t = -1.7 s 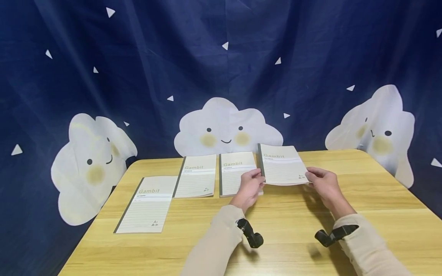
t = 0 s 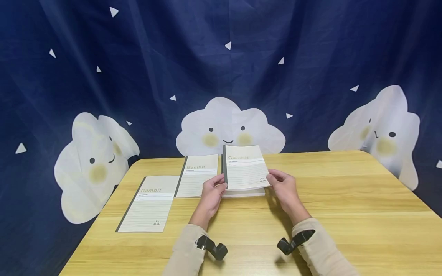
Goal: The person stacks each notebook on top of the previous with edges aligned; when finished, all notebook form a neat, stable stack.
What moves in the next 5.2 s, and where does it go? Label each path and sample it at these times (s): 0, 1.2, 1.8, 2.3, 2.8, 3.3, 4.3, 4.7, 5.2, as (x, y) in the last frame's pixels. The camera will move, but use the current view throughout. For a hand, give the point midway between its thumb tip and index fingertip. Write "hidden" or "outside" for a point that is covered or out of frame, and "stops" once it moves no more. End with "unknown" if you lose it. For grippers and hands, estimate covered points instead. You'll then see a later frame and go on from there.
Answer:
left hand: (225, 180) (220, 184) (221, 186) (222, 186) (223, 187) (223, 188) (221, 187) (216, 185) (191, 182)
right hand: (267, 174) (262, 180) (262, 182) (262, 182) (262, 183) (262, 184) (264, 181) (258, 179) (232, 186)

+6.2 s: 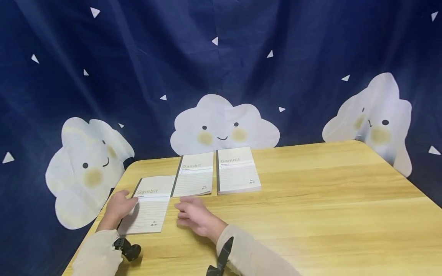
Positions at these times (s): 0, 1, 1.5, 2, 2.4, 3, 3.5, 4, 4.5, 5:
white Gambit notebook: (148, 203) (148, 203) (148, 203) (147, 204) (146, 203) (147, 202) (150, 196) (164, 188) (180, 179) (198, 175)
left hand: (128, 196) (125, 208) (125, 213) (125, 212) (123, 207) (125, 210) (126, 204) (141, 196) (158, 186) (175, 183)
right hand: (175, 205) (164, 203) (163, 205) (161, 208) (164, 207) (163, 209) (169, 203) (184, 195) (200, 185) (217, 181)

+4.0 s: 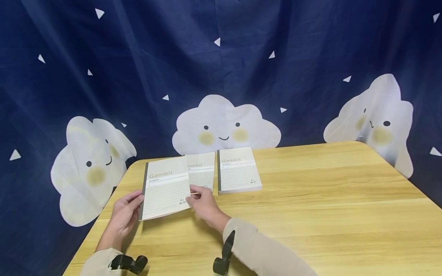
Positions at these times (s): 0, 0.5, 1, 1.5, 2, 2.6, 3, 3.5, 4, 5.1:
white Gambit notebook: (166, 187) (181, 178) (199, 174) (216, 171) (230, 168) (236, 167) stops
left hand: (143, 195) (159, 185) (176, 182) (194, 178) (207, 173) (215, 175) (217, 177) stops
right hand: (186, 194) (202, 185) (218, 180) (235, 178) (249, 173) (256, 172) (257, 174) stops

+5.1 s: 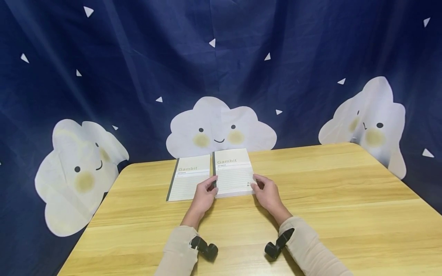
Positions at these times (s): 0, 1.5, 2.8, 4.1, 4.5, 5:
left hand: (216, 182) (178, 182) (166, 185) stops
right hand: (252, 180) (210, 179) (201, 185) (203, 182) stops

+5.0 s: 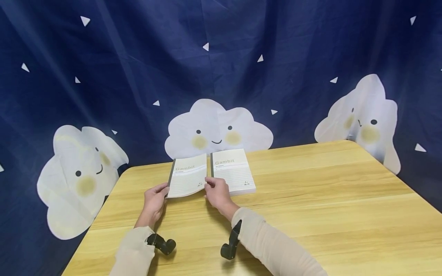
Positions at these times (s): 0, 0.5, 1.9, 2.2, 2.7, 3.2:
white Gambit notebook: (188, 176) (192, 171) (230, 169) stops
left hand: (166, 186) (172, 183) (211, 181) stops
right hand: (204, 182) (211, 178) (250, 180) stops

